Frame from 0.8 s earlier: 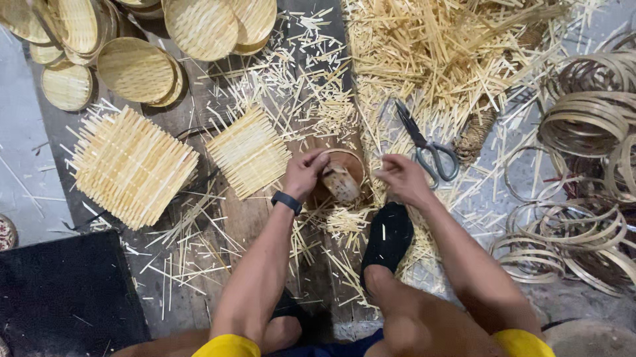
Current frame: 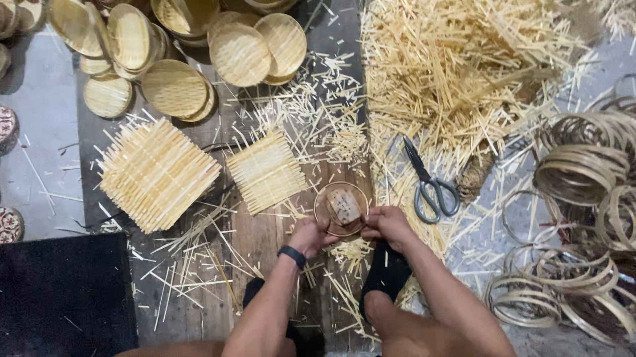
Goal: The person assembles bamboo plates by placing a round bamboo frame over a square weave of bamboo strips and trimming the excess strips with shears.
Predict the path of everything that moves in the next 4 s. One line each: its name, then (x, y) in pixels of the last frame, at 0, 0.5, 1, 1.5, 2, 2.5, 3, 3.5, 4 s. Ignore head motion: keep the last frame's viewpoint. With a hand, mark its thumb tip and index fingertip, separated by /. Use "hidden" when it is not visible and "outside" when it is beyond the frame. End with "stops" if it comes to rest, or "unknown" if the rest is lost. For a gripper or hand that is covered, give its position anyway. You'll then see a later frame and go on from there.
round woven bamboo plate: (341, 207) (342, 197) (340, 198) (217, 114) (147, 31) (147, 31) hidden hidden hidden
round wooden mold with handle: (343, 207) (350, 218) (351, 217) (367, 223) (347, 211) (338, 204) hidden hidden hidden
square weave of bamboo strips: (266, 172) (266, 172) (266, 172) (266, 172) (266, 172) (261, 171) (342, 209) (346, 204) (348, 204)
left hand: (326, 219)/(331, 219) (330, 210)/(327, 203) (334, 198)/(337, 191) (170, 142)/(196, 121) (331, 200)/(333, 199) (272, 202)/(266, 177) (338, 247)/(343, 231) (321, 207)/(313, 202) (322, 208)/(314, 201)
right hand: (365, 217)/(363, 218) (367, 206)/(365, 210) (341, 225)/(351, 208) (373, 221)/(374, 213) (370, 201)/(359, 201) (357, 206)/(355, 206) (370, 206)/(376, 212) (373, 204)/(380, 209) (522, 225)/(535, 220)

